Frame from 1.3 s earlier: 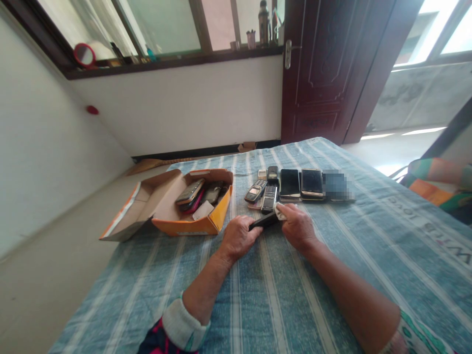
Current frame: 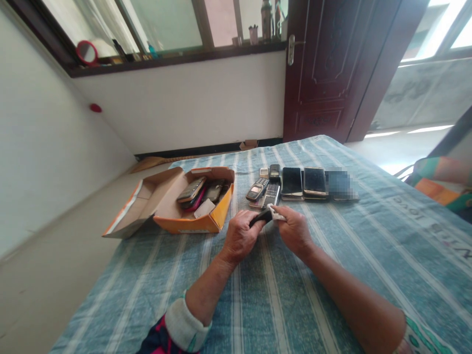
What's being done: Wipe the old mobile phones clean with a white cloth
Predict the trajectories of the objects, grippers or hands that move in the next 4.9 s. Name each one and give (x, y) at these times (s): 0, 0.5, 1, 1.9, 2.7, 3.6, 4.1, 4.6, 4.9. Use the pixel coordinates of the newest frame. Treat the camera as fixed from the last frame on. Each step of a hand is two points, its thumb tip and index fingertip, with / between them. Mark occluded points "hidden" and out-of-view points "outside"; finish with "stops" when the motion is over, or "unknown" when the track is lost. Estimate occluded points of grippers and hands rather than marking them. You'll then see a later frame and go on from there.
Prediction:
black mobile phone: (260, 217) (259, 213) (264, 219) (266, 234) (255, 238) (254, 236) (256, 237) stops
white cloth: (276, 213) (277, 216) (282, 209) (286, 210) (261, 234) (251, 233) (263, 226) (267, 230) (260, 234)
left hand: (265, 221)/(264, 220) (262, 216)/(261, 215) (264, 224)/(263, 226) (263, 246)/(257, 236) (251, 255)/(254, 235) (252, 253)/(254, 236) (253, 255)/(253, 237) (252, 254)/(253, 236) (252, 250)/(253, 236)
right hand: (277, 216)/(266, 211) (275, 219)/(268, 219) (280, 206)/(276, 205) (287, 212)/(281, 205) (260, 241)/(258, 240) (251, 244)/(248, 243) (264, 236)/(261, 237) (269, 239)/(266, 243) (258, 248)/(256, 249)

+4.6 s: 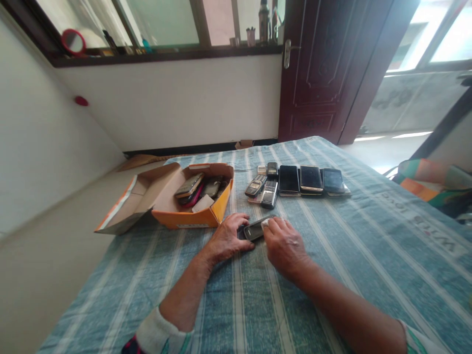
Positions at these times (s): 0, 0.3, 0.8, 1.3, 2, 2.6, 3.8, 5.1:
white cloth: (265, 224) (258, 228) (268, 221) (250, 227) (260, 230) (268, 225) (250, 226) (268, 219)
right hand: (267, 232)/(265, 237) (257, 241)/(255, 242) (271, 227)/(268, 233) (250, 238)/(247, 235) (255, 246)/(253, 244) (270, 235)/(267, 238) (250, 237)/(248, 236) (269, 223)/(264, 221)

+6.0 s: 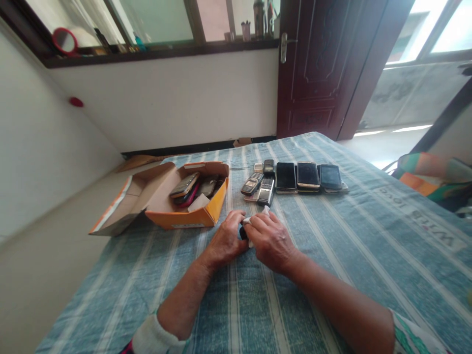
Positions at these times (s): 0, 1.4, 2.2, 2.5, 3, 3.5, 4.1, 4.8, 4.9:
white cloth: (249, 222) (266, 222) (254, 230) (251, 230) (262, 228) (249, 228) (246, 230) (264, 225) (264, 225)
left hand: (247, 239)/(248, 223) (248, 241)/(248, 229) (248, 242)/(246, 238) (248, 242)/(246, 237) (247, 243)/(245, 239) (246, 242)/(247, 237) (246, 240)/(250, 232) (249, 244)/(245, 238) (249, 243)/(245, 238)
right hand: (249, 231)/(246, 233) (271, 221)/(264, 221) (255, 230)/(253, 234) (252, 233)/(251, 238) (266, 225)/(263, 231) (250, 235)/(248, 236) (247, 238)/(244, 238) (268, 223)/(262, 225) (267, 223)/(261, 225)

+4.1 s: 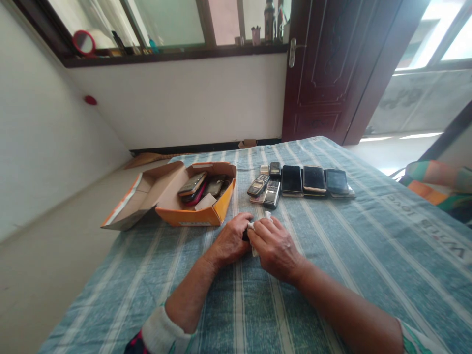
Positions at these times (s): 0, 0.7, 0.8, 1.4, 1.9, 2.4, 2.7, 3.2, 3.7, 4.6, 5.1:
black mobile phone: (247, 234) (258, 233) (258, 233) (254, 232) (254, 232) (253, 232) (251, 232) (251, 232) (255, 231) (251, 231) (256, 230)
white cloth: (252, 230) (270, 226) (270, 226) (263, 225) (264, 226) (262, 226) (260, 224) (258, 224) (264, 220) (259, 227) (264, 227)
right hand: (253, 237)/(251, 238) (274, 224)/(268, 226) (274, 224)/(267, 226) (264, 227)/(260, 224) (265, 227)/(263, 229) (262, 230)/(258, 228) (261, 231)/(257, 228) (260, 232)/(257, 228) (266, 230)/(264, 231) (260, 236)/(258, 239) (267, 237)/(263, 239)

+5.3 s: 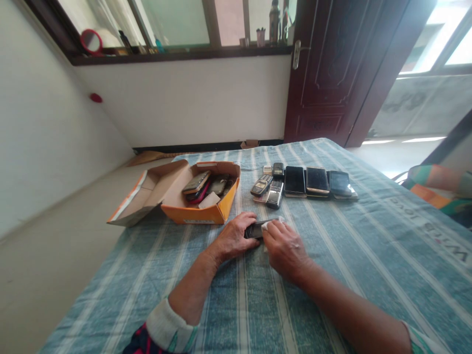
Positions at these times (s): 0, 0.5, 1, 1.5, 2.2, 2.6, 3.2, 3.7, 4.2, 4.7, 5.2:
white cloth: (265, 228) (272, 225) (259, 226) (268, 228) (275, 225) (268, 228) (268, 228) (267, 230) (261, 232) (269, 224) (266, 225)
right hand: (267, 237)/(264, 240) (275, 233)/(272, 238) (261, 235)/(257, 236) (269, 236)/(267, 239) (278, 234)/(275, 236) (270, 239)/(267, 242) (271, 238)/(267, 239) (270, 240)/(267, 243) (262, 245)/(259, 246) (271, 236)/(267, 237) (268, 236)/(264, 236)

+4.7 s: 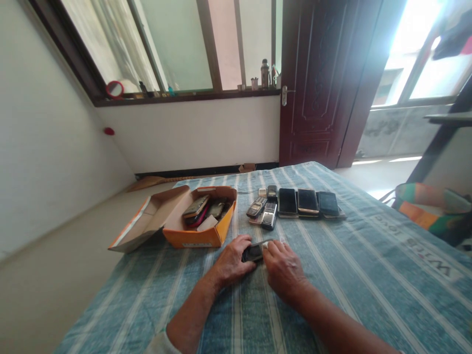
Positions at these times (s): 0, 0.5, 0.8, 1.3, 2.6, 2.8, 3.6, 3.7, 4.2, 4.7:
black mobile phone: (257, 252) (255, 252) (254, 249) (254, 251) (258, 253) (259, 255) (256, 256) (256, 256) (252, 260) (256, 258)
white cloth: (265, 246) (263, 247) (255, 251) (260, 248) (268, 251) (269, 253) (262, 254) (263, 252) (256, 256) (265, 253)
right hand: (268, 258)/(264, 259) (265, 258)/(261, 258) (256, 266)/(253, 264) (262, 259)/(258, 258) (273, 258)/(267, 258) (274, 256)/(268, 257) (267, 258)/(259, 256) (268, 256)/(261, 255) (261, 265)/(254, 263) (269, 256)/(262, 254)

